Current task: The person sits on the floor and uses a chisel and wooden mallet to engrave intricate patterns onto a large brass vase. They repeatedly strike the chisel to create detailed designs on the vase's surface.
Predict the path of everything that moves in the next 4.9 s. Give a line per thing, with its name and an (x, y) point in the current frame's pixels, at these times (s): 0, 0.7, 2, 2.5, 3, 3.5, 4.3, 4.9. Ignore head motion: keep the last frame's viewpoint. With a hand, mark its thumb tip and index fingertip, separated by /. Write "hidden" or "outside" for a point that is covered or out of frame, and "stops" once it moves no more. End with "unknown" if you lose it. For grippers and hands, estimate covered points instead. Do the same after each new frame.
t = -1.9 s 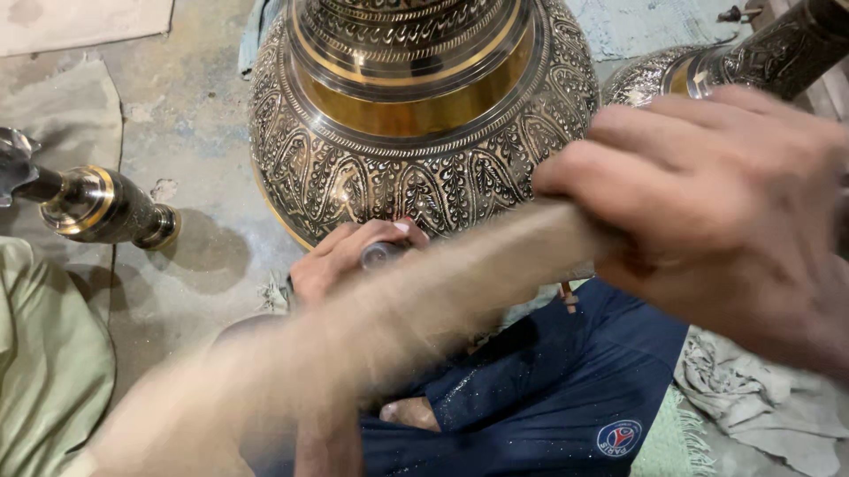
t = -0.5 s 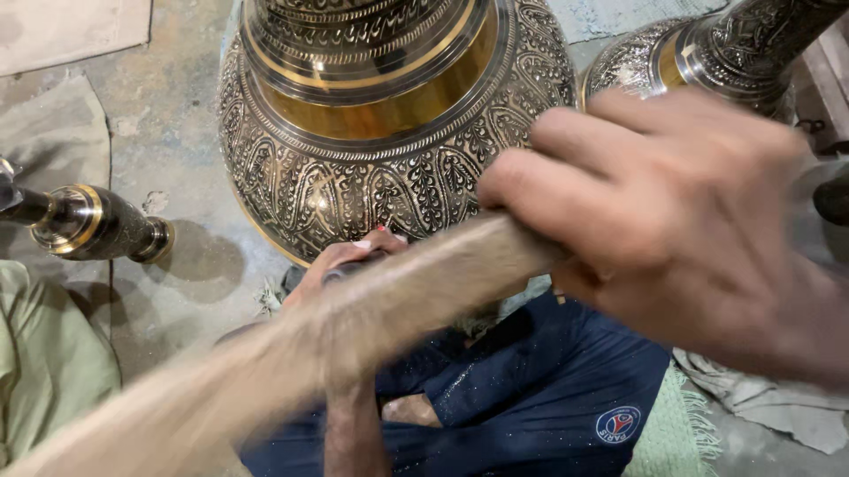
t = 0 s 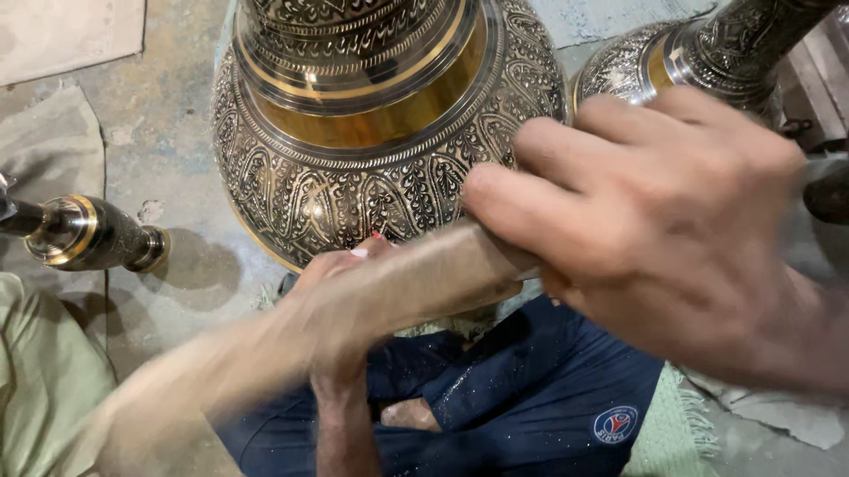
wooden mallet stick: (325, 325) (352, 348) (600, 151) (259, 298) (226, 327) (244, 313) (182, 329) (227, 351)
dark metal chisel: (341, 272) (346, 266) (280, 280) hidden hidden hidden hidden (298, 282)
left hand: (375, 279)/(354, 253) (376, 282)/(359, 260) (323, 280)/(286, 262) (338, 283)/(317, 276) (345, 277)/(322, 261) (346, 276)/(320, 258) (350, 275)/(321, 254) (332, 278)/(314, 268)
right hand: (464, 221)/(475, 187) (478, 197)/(484, 178) (636, 299)/(635, 250) (476, 316)/(412, 219) (423, 271)/(414, 234) (429, 264)/(438, 238) (412, 261)/(423, 223) (393, 266)/(387, 227)

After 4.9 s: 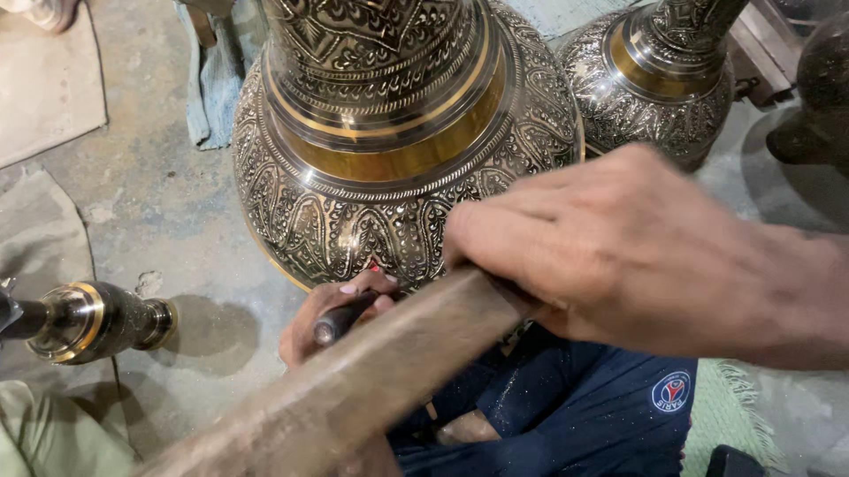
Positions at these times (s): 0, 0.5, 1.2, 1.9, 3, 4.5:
wooden mallet stick: (352, 384) (347, 380) (371, 379) (365, 372) (329, 375) (289, 376)
dark metal chisel: (345, 315) (345, 316) (348, 320) (344, 310) (343, 315) (329, 301)
left hand: (379, 304)/(357, 299) (380, 296)/(356, 290) (376, 293)/(365, 288) (377, 289)/(356, 277) (365, 290)/(353, 287) (353, 293)/(348, 286)
right hand: (490, 266)/(482, 230) (516, 259)/(520, 233) (478, 251)/(492, 222) (461, 254)/(468, 206) (516, 307)/(513, 276) (501, 284)/(468, 255)

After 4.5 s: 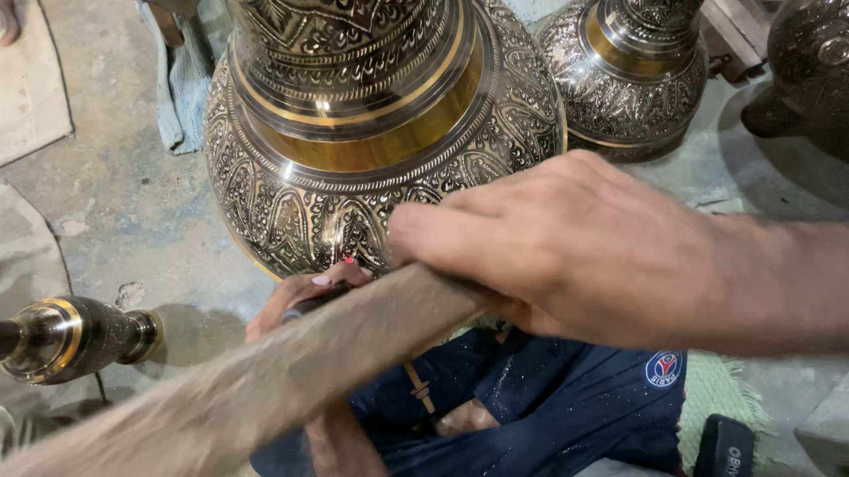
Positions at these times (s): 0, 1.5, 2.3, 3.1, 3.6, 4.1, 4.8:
wooden mallet stick: (272, 378) (362, 306) (264, 321) (294, 375) (287, 371) (331, 313) (276, 273)
left hand: (337, 293)/(333, 287) (360, 285)/(343, 279) (332, 291)/(320, 281) (329, 289)/(322, 281) (329, 299)/(330, 286) (340, 286)/(323, 280) (266, 309)/(222, 306)
right hand: (483, 270)/(447, 243) (452, 226)/(448, 196) (464, 203)/(467, 189) (412, 244)/(377, 201) (402, 222)/(400, 195) (474, 211)/(459, 190) (520, 175)/(501, 149)

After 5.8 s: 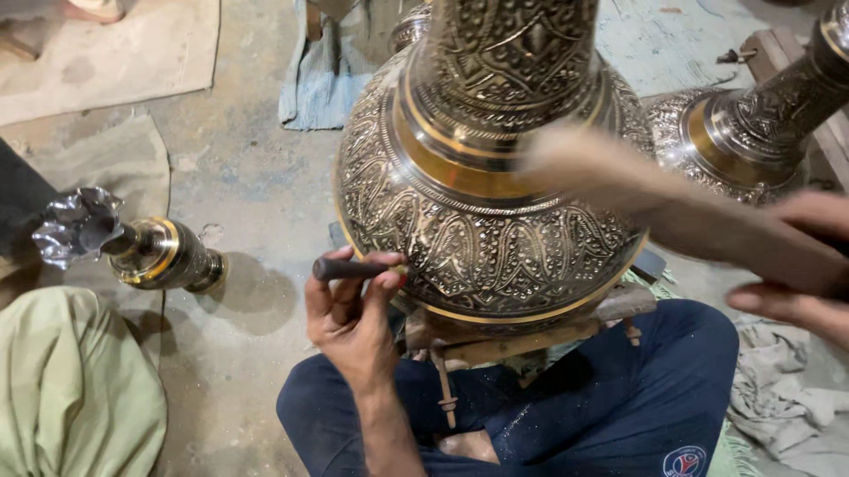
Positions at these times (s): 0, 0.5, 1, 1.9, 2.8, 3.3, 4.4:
wooden mallet stick: (677, 212) (383, 214) (377, 209) (360, 240) (340, 253) (264, 300) (290, 308)
left hand: (388, 274)/(345, 250) (384, 269)/(349, 248) (385, 270)/(343, 245) (398, 278)/(371, 265) (397, 284)/(363, 270) (400, 288)/(371, 278) (406, 288)/(385, 286)
right hand: (730, 314)/(735, 254) (530, 222)/(479, 143) (490, 168)/(477, 149) (454, 173)/(449, 153) (410, 182)/(412, 159) (426, 200)/(435, 180) (424, 201)/(437, 179)

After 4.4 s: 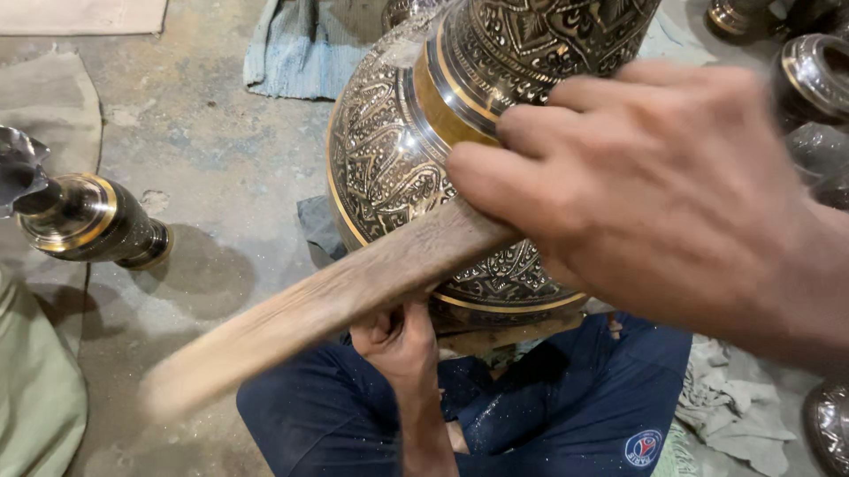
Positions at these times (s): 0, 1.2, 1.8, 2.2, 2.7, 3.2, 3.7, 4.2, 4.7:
wooden mallet stick: (345, 294) (458, 275) (460, 300) (423, 362) (468, 294) (387, 354) (412, 372) (492, 303) (425, 342)
dark metal chisel: hidden hidden hidden (402, 307) (408, 294) (415, 279) stops
left hand: (420, 280)/(398, 277) (414, 298)/(395, 282) (434, 309)/(415, 287) (435, 304)/(407, 281) (418, 291)/(404, 291) (452, 291)/(417, 261) (444, 291)/(414, 262) (459, 282)/(420, 260) (453, 286)/(422, 266)
right hand: (514, 191)/(527, 169) (553, 233)/(564, 199) (568, 240)/(578, 202) (611, 268)/(612, 239) (631, 355)/(613, 248) (636, 335)/(606, 256) (642, 309)/(648, 274) (634, 279)/(646, 252) (657, 301)/(653, 268)

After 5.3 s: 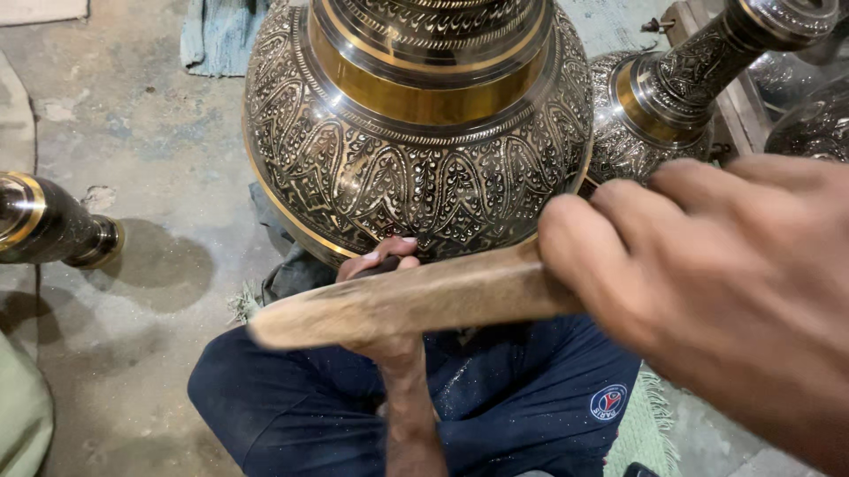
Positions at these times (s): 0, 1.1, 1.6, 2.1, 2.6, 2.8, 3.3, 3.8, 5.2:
wooden mallet stick: (431, 294) (474, 177) (504, 255) (376, 335) (370, 349) (377, 366) (407, 340) (464, 293) (412, 352)
dark metal chisel: (381, 266) (308, 273) (342, 264) (374, 255) (378, 261) (378, 266) (382, 270) (402, 261) (392, 272)
left hand: (399, 273)/(370, 253) (351, 269)/(315, 261) (401, 264)/(360, 246) (359, 259)/(360, 221) (403, 260)/(368, 238) (417, 261)/(373, 243) (415, 266)/(377, 247) (414, 266)/(381, 260) (409, 279)/(394, 250)
right hand: (581, 276)/(593, 242) (644, 288)/(647, 211) (683, 285)/(674, 205) (635, 282)/(603, 197) (593, 295)/(598, 246) (608, 293)/(610, 247) (624, 291)/(633, 249) (610, 281)/(643, 255) (583, 286)/(594, 262)

